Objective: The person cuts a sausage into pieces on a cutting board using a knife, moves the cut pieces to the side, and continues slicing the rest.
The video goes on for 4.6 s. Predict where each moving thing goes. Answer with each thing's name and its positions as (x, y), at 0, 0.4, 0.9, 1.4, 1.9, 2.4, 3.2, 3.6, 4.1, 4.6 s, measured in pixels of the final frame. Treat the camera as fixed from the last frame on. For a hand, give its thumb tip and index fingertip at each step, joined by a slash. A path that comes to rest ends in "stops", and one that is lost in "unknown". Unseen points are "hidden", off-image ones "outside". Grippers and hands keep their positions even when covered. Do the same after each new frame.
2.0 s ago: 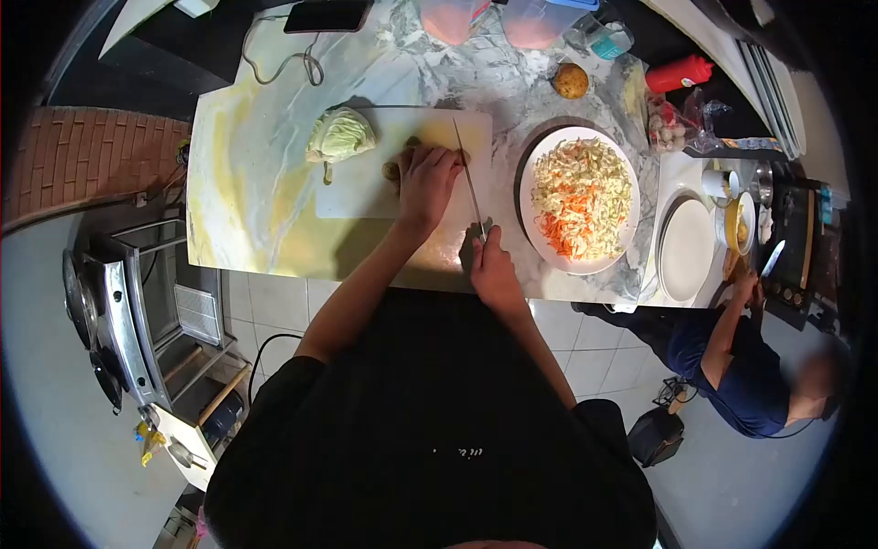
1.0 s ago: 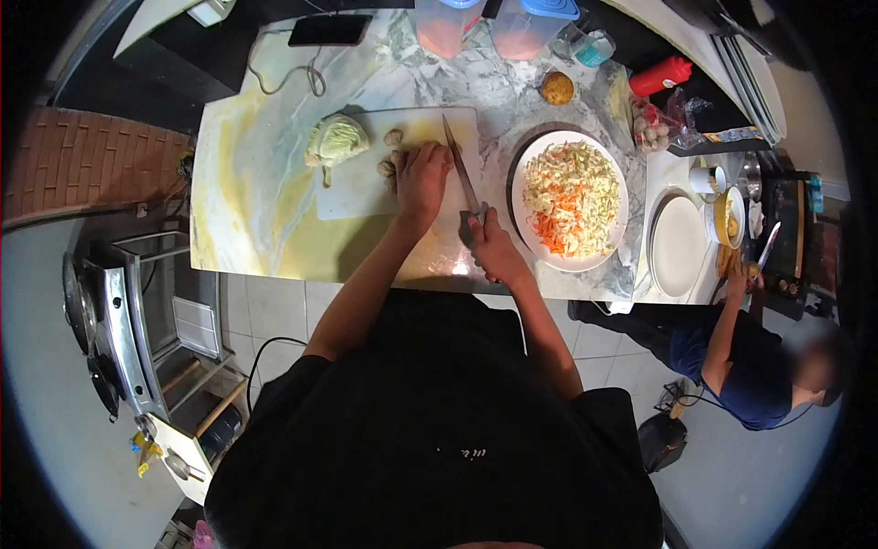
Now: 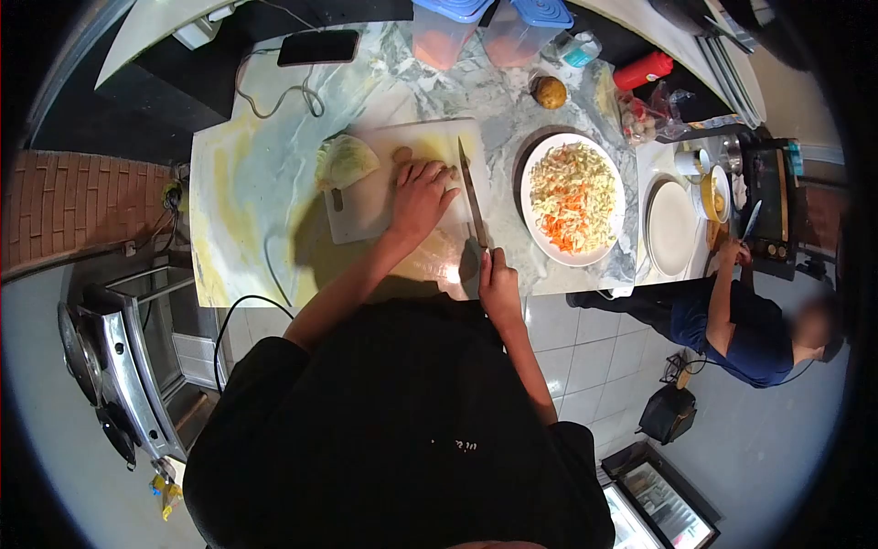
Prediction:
kitchen knife: (475, 207) (474, 197) (468, 198) (468, 197) (467, 196) (463, 196) (460, 188) (454, 191) (462, 200) (457, 198)
left hand: (454, 194)/(450, 172) (455, 202)/(452, 173) (455, 203)/(451, 174) (452, 203)/(446, 177) (451, 203)/(448, 175) (453, 203)/(452, 176) (450, 196)/(450, 167) (448, 190)/(443, 168) (447, 178)/(443, 161) (456, 199)/(446, 173)
right hand: (481, 257)/(488, 262) (482, 242)/(487, 248) (478, 243)/(481, 253) (476, 243)/(479, 256) (474, 241)/(475, 251) (464, 241)/(471, 241) (470, 227)/(477, 217) (463, 236)/(473, 239) (471, 241)/(472, 238) (466, 240)/(470, 247)

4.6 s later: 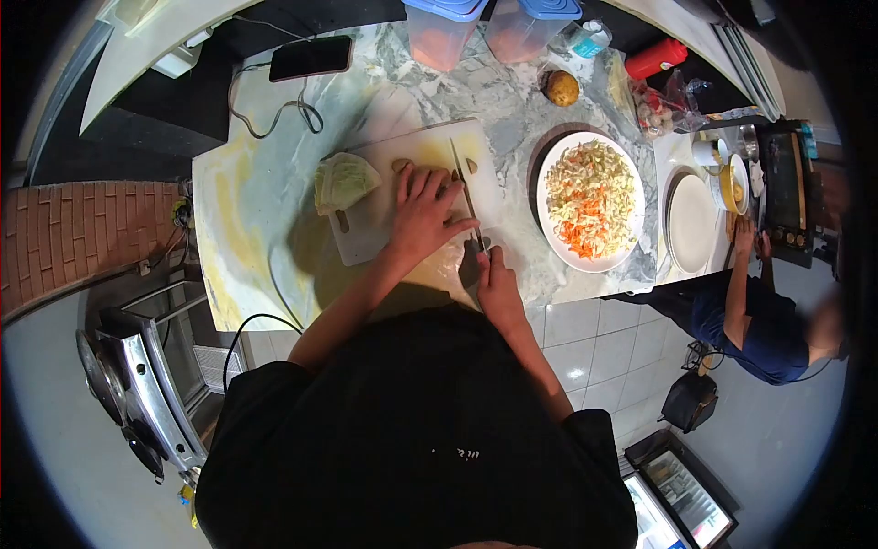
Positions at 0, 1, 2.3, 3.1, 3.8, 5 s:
left hand: (469, 214)/(457, 187) (441, 175)/(444, 171) (457, 208)/(452, 182) (455, 206)/(449, 180) unknown
right hand: (482, 256)/(486, 261) (500, 252)/(485, 272) (481, 263)/(488, 266) (487, 259)/(496, 260) (485, 254)/(494, 253) (486, 265)/(494, 266)

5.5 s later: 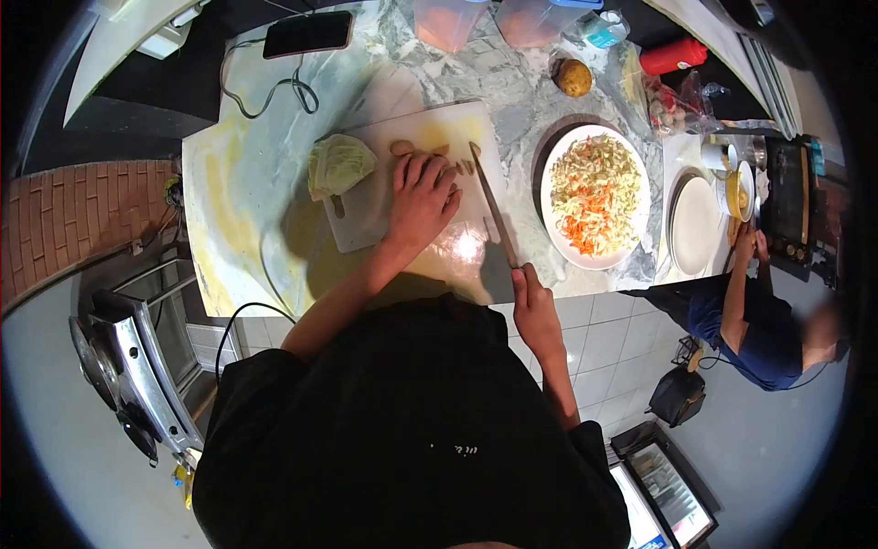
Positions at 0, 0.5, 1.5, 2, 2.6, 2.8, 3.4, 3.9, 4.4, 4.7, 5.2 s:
kitchen knife: (498, 220) (478, 221) (493, 202) (491, 198) (489, 198) (484, 198) (481, 197) (483, 196) (479, 196) (484, 205) (500, 199)
small brown sausage piece: (465, 167) (457, 158) (471, 148) (471, 151) (471, 152) (474, 152) stops
left hand: (460, 194)/(453, 172) (459, 188)/(453, 164) (464, 159)/(468, 143) (460, 174)/(466, 156) (461, 175)/(470, 158) (461, 175)/(471, 157) (460, 176)/(461, 165) (456, 173)/(461, 158) (452, 178)/(462, 157) (456, 178)/(461, 158) (469, 186)/(474, 155)
right hand: (516, 273)/(518, 279) (498, 268)/(498, 274) (500, 252)/(500, 258) (499, 251)/(501, 256) (495, 249)/(499, 256) (487, 249)/(493, 256) (482, 247)/(489, 253) (488, 241)/(486, 251) (482, 248)/(492, 252) (491, 260)/(497, 258) (507, 250)/(509, 251)

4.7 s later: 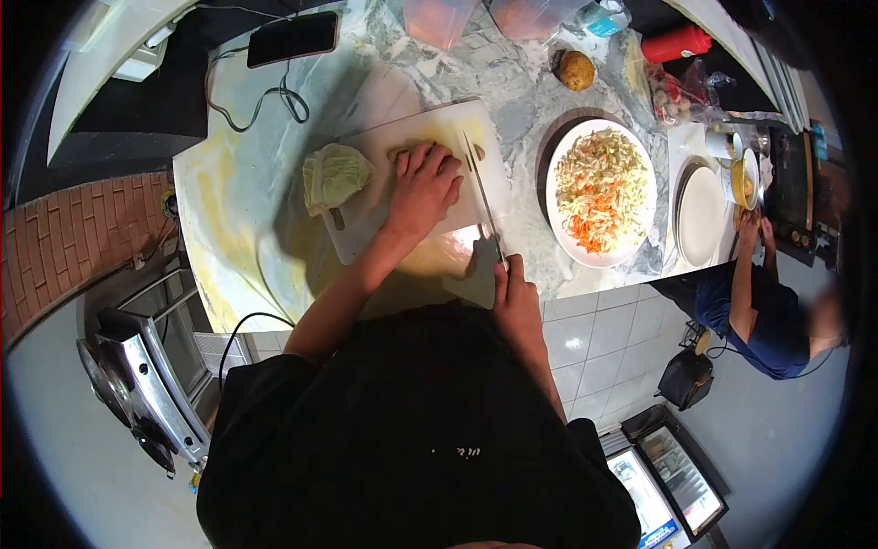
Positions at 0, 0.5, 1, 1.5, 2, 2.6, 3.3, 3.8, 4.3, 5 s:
kitchen knife: (488, 210) (504, 203) (504, 198) (493, 196) (498, 201) (492, 196) (492, 199) (492, 199) (489, 200) (490, 192)
left hand: (458, 183)/(462, 162) (472, 192)/(475, 159) (475, 191)/(478, 157) (476, 193)/(481, 160) (475, 189)/(473, 155) (475, 194)/(471, 163) (475, 194)/(471, 164) (476, 195)/(473, 164) (476, 193)/(468, 159) (478, 180)/(473, 150)
right hand: (497, 267)/(503, 263) (513, 255)/(516, 255) (515, 250)/(519, 253) (499, 250)/(503, 255) (510, 251)/(513, 258) (500, 250)/(504, 256) (496, 251)/(503, 257) (497, 252)/(503, 258) (489, 251)/(498, 255) (493, 243)/(500, 249)

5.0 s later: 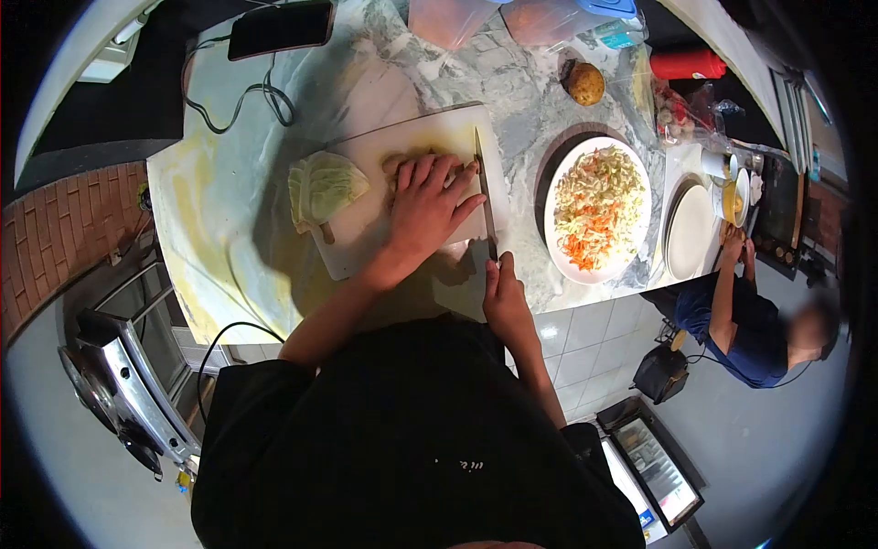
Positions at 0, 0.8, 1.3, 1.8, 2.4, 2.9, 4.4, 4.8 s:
kitchen knife: (488, 210) (491, 218) (492, 235) (503, 235) (494, 218) (498, 254) stops
round brown sausage chunk: hidden hidden hidden hidden (448, 209) (448, 209) (480, 210) (483, 209)
left hand: (479, 200)/(475, 167) (480, 211)/(485, 171) (475, 213)/(467, 176) (481, 216)/(489, 179) (444, 234)/(437, 198) (439, 232)/(427, 196) (482, 221)/(479, 204) (483, 221)/(480, 201)
right hand: (490, 264)/(496, 269) (494, 263)/(485, 268) (498, 288)/(505, 287) (508, 287)/(506, 292) (501, 270)/(502, 274) (509, 307)/(509, 306) (499, 296)/(499, 297) (496, 307)/(500, 303)

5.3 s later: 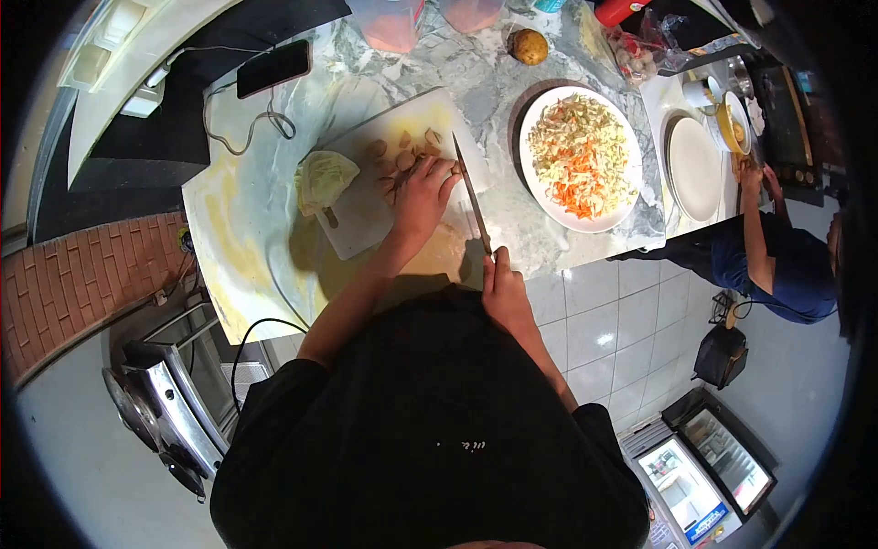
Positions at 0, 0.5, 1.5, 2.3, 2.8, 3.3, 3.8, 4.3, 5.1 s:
right hand: (485, 260)/(493, 256) (479, 259)/(490, 259) (478, 256)/(489, 253) (480, 251)/(489, 251) (480, 246)/(489, 244) (485, 237)/(492, 236) (480, 245)/(487, 246) stops

